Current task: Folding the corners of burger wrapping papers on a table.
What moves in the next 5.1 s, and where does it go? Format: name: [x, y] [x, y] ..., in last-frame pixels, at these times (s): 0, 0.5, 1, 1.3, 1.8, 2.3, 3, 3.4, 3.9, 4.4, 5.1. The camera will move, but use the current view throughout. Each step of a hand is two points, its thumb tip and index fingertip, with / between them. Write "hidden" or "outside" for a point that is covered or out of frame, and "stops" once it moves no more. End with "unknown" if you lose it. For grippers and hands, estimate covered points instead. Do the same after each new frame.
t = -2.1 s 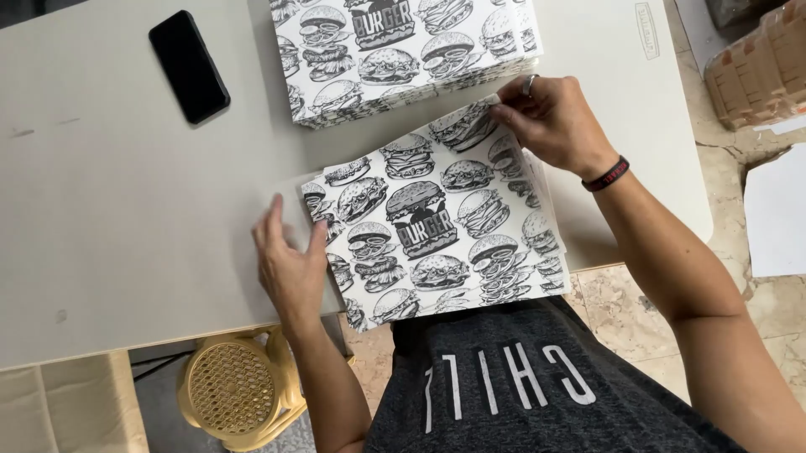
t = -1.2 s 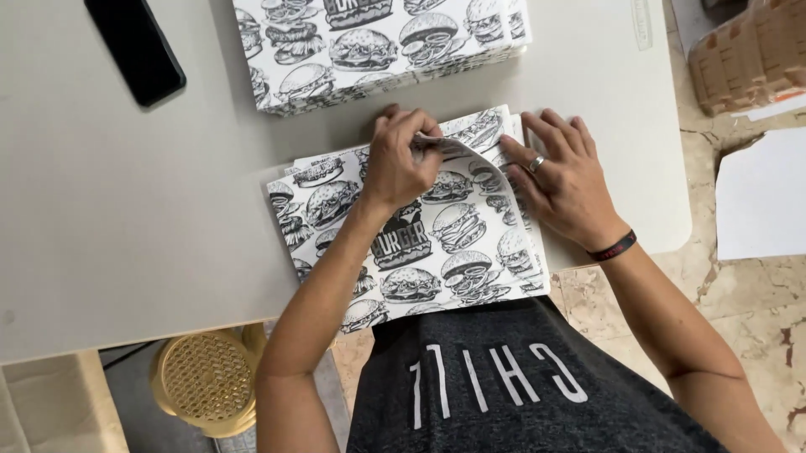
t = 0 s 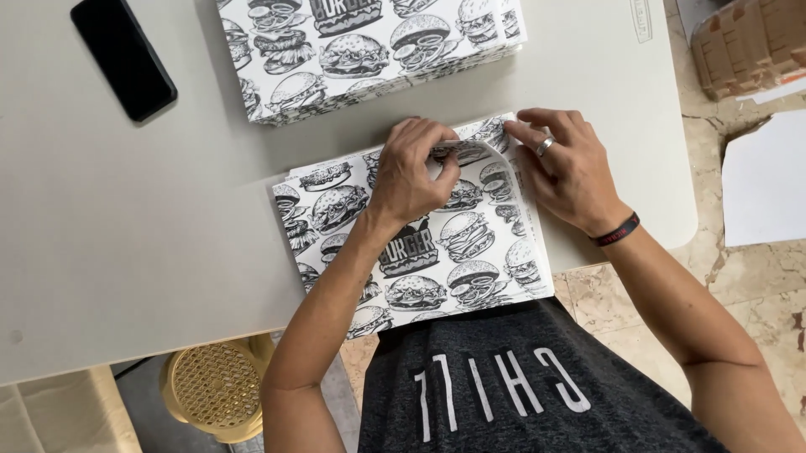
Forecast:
left hand: [450, 160]/[457, 147] [433, 140]/[438, 166] [441, 139]/[439, 166] [448, 143]/[438, 167] [449, 147]/[453, 159] [432, 135]/[439, 168] [431, 146]/[431, 176] [433, 150]/[422, 175] [436, 152]/[427, 175] [434, 132]/[435, 174] [445, 142]/[432, 166]
right hand: [521, 152]/[505, 122] [509, 157]/[503, 130] [507, 154]/[494, 134] [507, 155]/[499, 135] [510, 156]/[498, 136] [512, 156]/[505, 138] [556, 226]/[532, 260] [450, 304]/[421, 324] [460, 396]/[421, 384] [536, 157]/[525, 129] [510, 168]/[485, 147]

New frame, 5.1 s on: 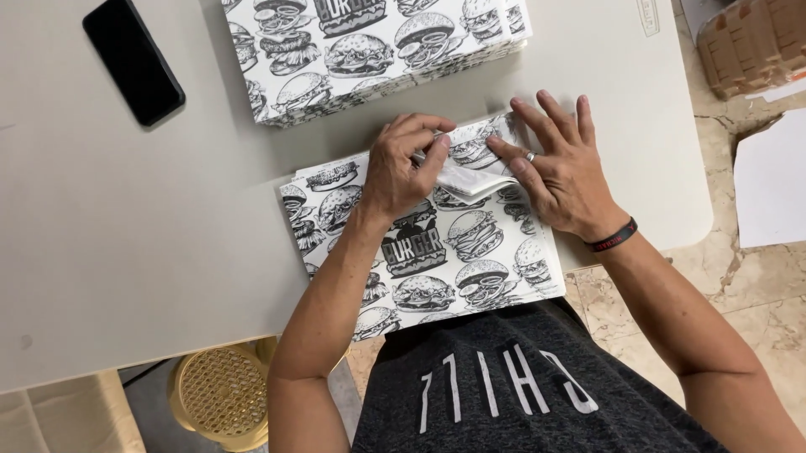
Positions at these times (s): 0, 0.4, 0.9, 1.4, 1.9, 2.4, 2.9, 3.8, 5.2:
left hand: [445, 139]/[433, 165] [449, 142]/[435, 163] [447, 148]/[446, 170] [452, 147]/[438, 167] [450, 154]/[439, 172] [458, 162]/[446, 171] [456, 151]/[465, 107] [445, 134]/[451, 170] [457, 148]/[437, 168]
right hand: [511, 163]/[486, 143] [547, 149]/[523, 113] [528, 148]/[499, 138] [555, 144]/[516, 121] [516, 156]/[517, 149] [508, 153]/[522, 155] [508, 199]/[498, 153] [524, 158]/[499, 135] [521, 157]/[493, 139]

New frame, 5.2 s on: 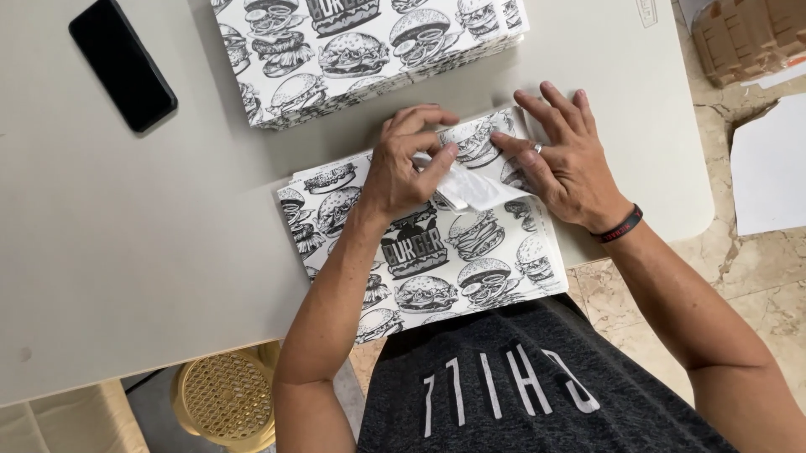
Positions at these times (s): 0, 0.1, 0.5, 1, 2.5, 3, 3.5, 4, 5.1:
left hand: [455, 147]/[436, 168] [455, 148]/[433, 170] [450, 148]/[445, 176] [442, 142]/[441, 149] [455, 144]/[444, 128] [454, 145]/[444, 157] [449, 145]/[446, 164] [458, 139]/[441, 166] [461, 147]/[443, 137]
right hand: [521, 154]/[492, 136] [527, 154]/[493, 136] [535, 142]/[508, 130] [548, 138]/[514, 132] [554, 137]/[519, 129] [530, 155]/[497, 145] [540, 140]/[510, 130] [527, 149]/[495, 137] [555, 134]/[519, 118]

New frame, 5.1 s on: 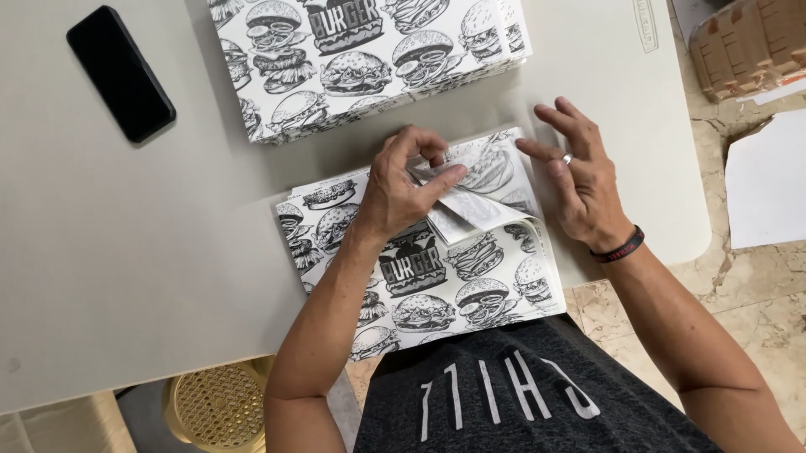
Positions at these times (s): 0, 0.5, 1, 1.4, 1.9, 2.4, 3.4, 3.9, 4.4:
left hand: [460, 171]/[442, 160] [459, 166]/[442, 188] [454, 161]/[441, 191] [455, 166]/[436, 187] [451, 162]/[437, 194] [464, 176]/[454, 152] [466, 175]/[476, 169] [454, 197]/[457, 202] [443, 180]/[471, 148]
right hand: [553, 163]/[518, 145] [526, 175]/[498, 158] [535, 167]/[504, 157] [524, 179]/[494, 163] [534, 165]/[503, 157] [532, 169]/[525, 131] [502, 185]/[509, 187] [508, 174]/[509, 175] [505, 213]/[483, 214]

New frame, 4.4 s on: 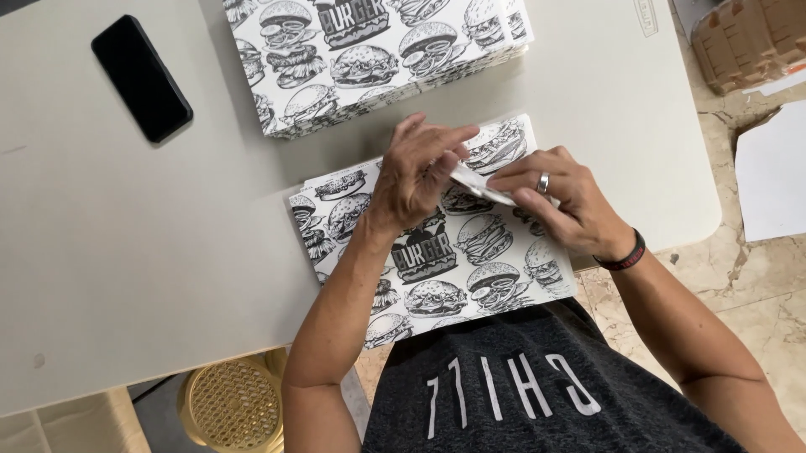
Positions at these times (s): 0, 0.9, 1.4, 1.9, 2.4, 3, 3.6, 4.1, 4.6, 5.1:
left hand: [453, 159]/[480, 131] [455, 162]/[468, 125] [341, 204]/[290, 178] [373, 201]/[335, 164] [311, 217]/[319, 170] [457, 169]/[463, 115] [455, 170]/[454, 164] [464, 167]/[451, 178] [466, 166]/[454, 172] [466, 164]/[453, 189]
right hand: [515, 189]/[493, 193] [506, 182]/[515, 151] [516, 163]/[525, 143] [517, 156]/[527, 155] [512, 153]/[519, 150] [516, 158]/[518, 151] [535, 149]/[529, 126] [528, 160]/[515, 140] [542, 158]/[500, 147] [539, 144]/[509, 143]

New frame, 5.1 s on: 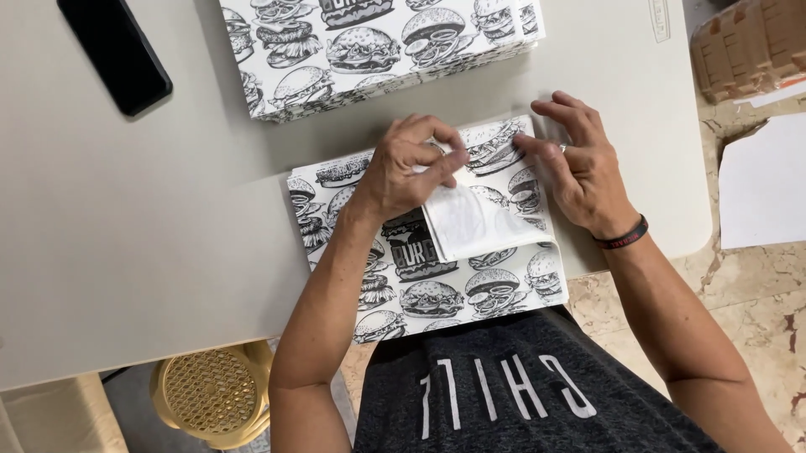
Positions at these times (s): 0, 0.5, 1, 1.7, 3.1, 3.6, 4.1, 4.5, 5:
left hand: [468, 162]/[452, 187] [465, 168]/[471, 132] [469, 171]/[444, 182] [474, 164]/[448, 178] [478, 180]/[470, 122] [478, 173]/[456, 174] [476, 166]/[457, 186] [473, 171]/[456, 172] [482, 167]/[452, 183]
right hand: [546, 147]/[513, 142] [568, 149]/[528, 125] [543, 149]/[514, 145] [553, 143]/[519, 139] [567, 143]/[527, 133] [539, 150]/[508, 141] [551, 144]/[518, 140] [542, 150]/[509, 142] [548, 145]/[516, 145]

